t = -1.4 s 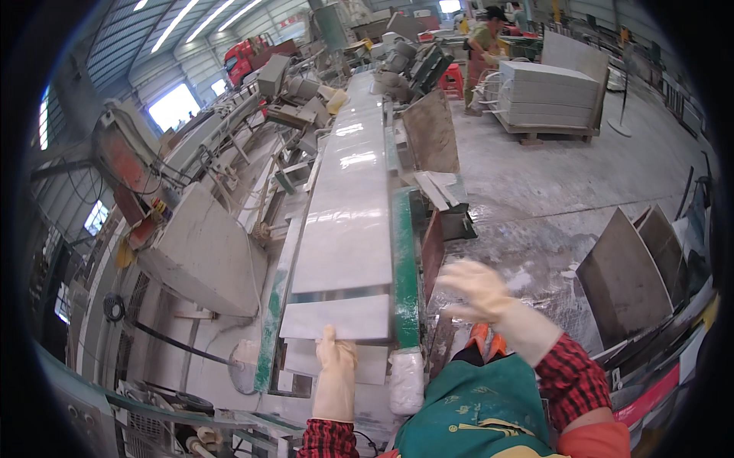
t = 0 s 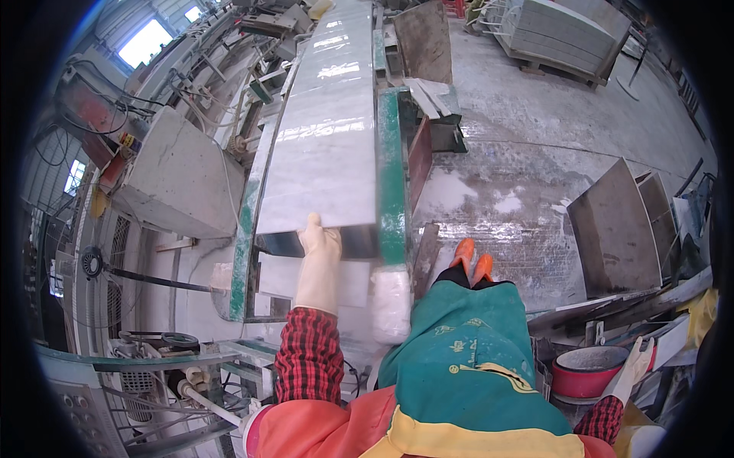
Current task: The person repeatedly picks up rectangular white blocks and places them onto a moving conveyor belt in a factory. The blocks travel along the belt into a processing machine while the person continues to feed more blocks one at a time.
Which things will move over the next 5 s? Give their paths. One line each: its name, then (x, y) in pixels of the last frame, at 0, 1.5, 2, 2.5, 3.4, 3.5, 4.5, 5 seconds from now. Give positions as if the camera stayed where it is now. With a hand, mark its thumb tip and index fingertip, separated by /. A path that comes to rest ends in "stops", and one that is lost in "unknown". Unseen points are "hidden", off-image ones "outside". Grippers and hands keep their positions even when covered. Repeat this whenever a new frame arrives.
white rectangular stone block: (318, 211) (323, 204) (322, 201) (319, 200) (318, 197) (318, 195) (324, 189) (322, 189)
left hand: (312, 212)/(307, 206) (301, 215)/(301, 184) (301, 210)/(304, 184) (303, 198)/(302, 180) (294, 213)/(301, 172) (294, 213)/(301, 171) (305, 196)/(304, 169) (300, 194)/(302, 168)

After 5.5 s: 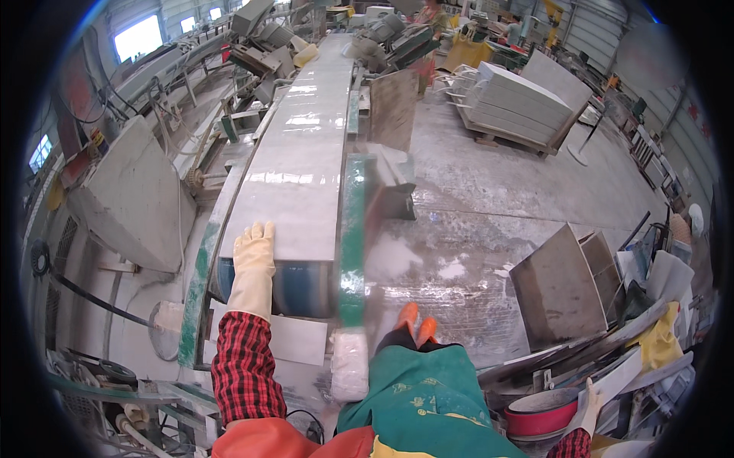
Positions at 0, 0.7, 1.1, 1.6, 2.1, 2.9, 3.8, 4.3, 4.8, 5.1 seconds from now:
white rectangular stone block: (612, 380) (619, 371) (502, 256) (278, 282) (273, 272) (274, 267) (272, 261) (269, 260) (261, 252) hidden
left hand: (264, 259)/(268, 223) (286, 256)/(283, 232) (380, 268)/(378, 258) (264, 288)/(259, 280) (262, 277)/(256, 274) (258, 276)/(265, 278) (269, 277)/(278, 239) (269, 275)/(276, 238) (261, 282)/(266, 232) unknown
right hand: (592, 383)/(598, 386) (636, 356)/(634, 358) (514, 304)/(514, 257) (400, 305)/(391, 277) (520, 318)/(527, 299) (525, 335)/(531, 318) (602, 387)/(613, 385) (606, 383)/(606, 391) (605, 380)/(607, 386) (604, 381)/(610, 382)

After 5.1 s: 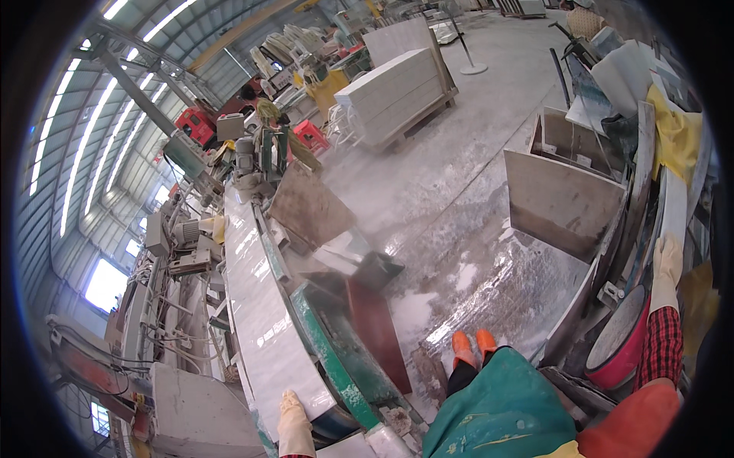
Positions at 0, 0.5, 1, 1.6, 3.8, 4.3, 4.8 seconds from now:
white rectangular stone block: (672, 218) (672, 218) (672, 218) (672, 218) (672, 218) (672, 218) (677, 240)
right hand: (663, 241)/(669, 233) (663, 244)/(670, 235) (661, 251)/(669, 241) (659, 256)/(668, 245) unknown

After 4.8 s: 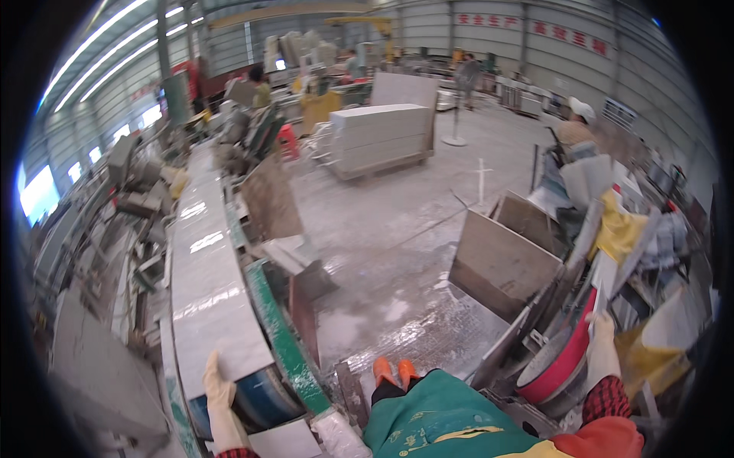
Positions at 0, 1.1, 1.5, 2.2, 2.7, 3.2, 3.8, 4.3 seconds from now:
white rectangular stone block: (603, 292) (242, 396) (236, 393) (236, 391) (236, 388) (231, 385) stops
left hand: (222, 363)/(213, 351) (237, 407)/(230, 402) (236, 403)/(228, 398) (237, 400)/(246, 408) (226, 403)/(216, 373) (226, 406)/(213, 371) (221, 408)/(211, 368) (222, 404)/(207, 366)
right hand: (591, 314)/(595, 308) (332, 385)/(311, 367) (473, 322)/(469, 305) (490, 332)/(488, 317) (573, 297)/(580, 285) (584, 299)/(592, 292) stops

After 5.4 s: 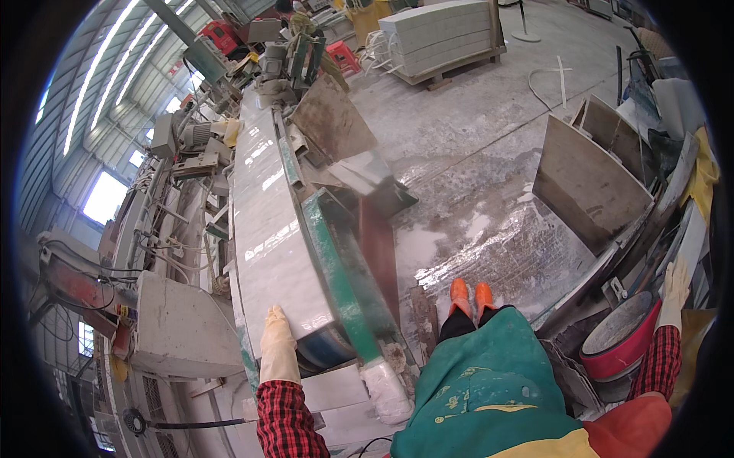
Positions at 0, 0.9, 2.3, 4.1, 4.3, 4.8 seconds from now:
white rectangular stone block: (290, 322) (289, 318) (289, 312) (279, 309) stops
white rectangular stone block: (688, 252) (688, 252) (688, 252) (672, 229) (618, 198) (320, 323)
left hand: (286, 344)/(274, 306) (289, 344)/(273, 303) (286, 335)/(272, 299) (321, 308)/(309, 296) (366, 300)/(354, 283) (319, 323)/(332, 308)
right hand: (672, 266)/(682, 255) (674, 264)/(683, 254) (673, 266)/(682, 257) (662, 244)/(671, 215) (621, 229)/(622, 180) (381, 323)/(343, 313)

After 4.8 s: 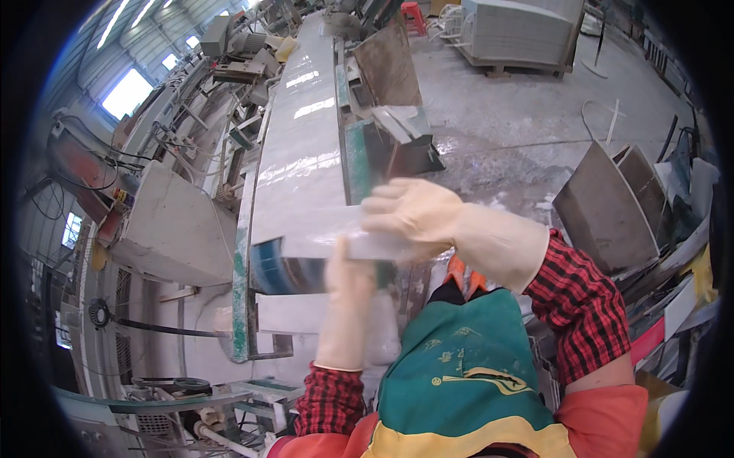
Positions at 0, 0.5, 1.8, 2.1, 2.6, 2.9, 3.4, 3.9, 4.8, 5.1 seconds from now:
white rectangular stone block: (344, 232) (300, 252) (303, 240) (301, 238) (300, 229) (303, 228) (301, 225) (299, 234) (301, 231) (300, 228)
white rectangular stone block: (680, 309) (680, 309) (680, 309) (680, 309) (680, 309) (680, 309) (680, 309) (680, 309) (681, 302) (676, 253)
left hand: (335, 238)/(352, 227) (286, 260)/(296, 259) (292, 257)/(292, 222) (295, 245)/(297, 217) (297, 226)/(287, 217) (300, 230)/(289, 219) (296, 223)/(290, 213) (290, 254)/(295, 214) (296, 243)/(304, 214) (309, 241)/(317, 225)
right hand: (407, 249)/(375, 226) (589, 237)/(592, 216) (643, 287)/(650, 275) (653, 304)/(665, 299) (642, 313)/(657, 309) (641, 314)/(658, 309) (635, 317)/(654, 312) (653, 320)/(669, 323) (682, 315)/(677, 316) (659, 267)/(669, 258)

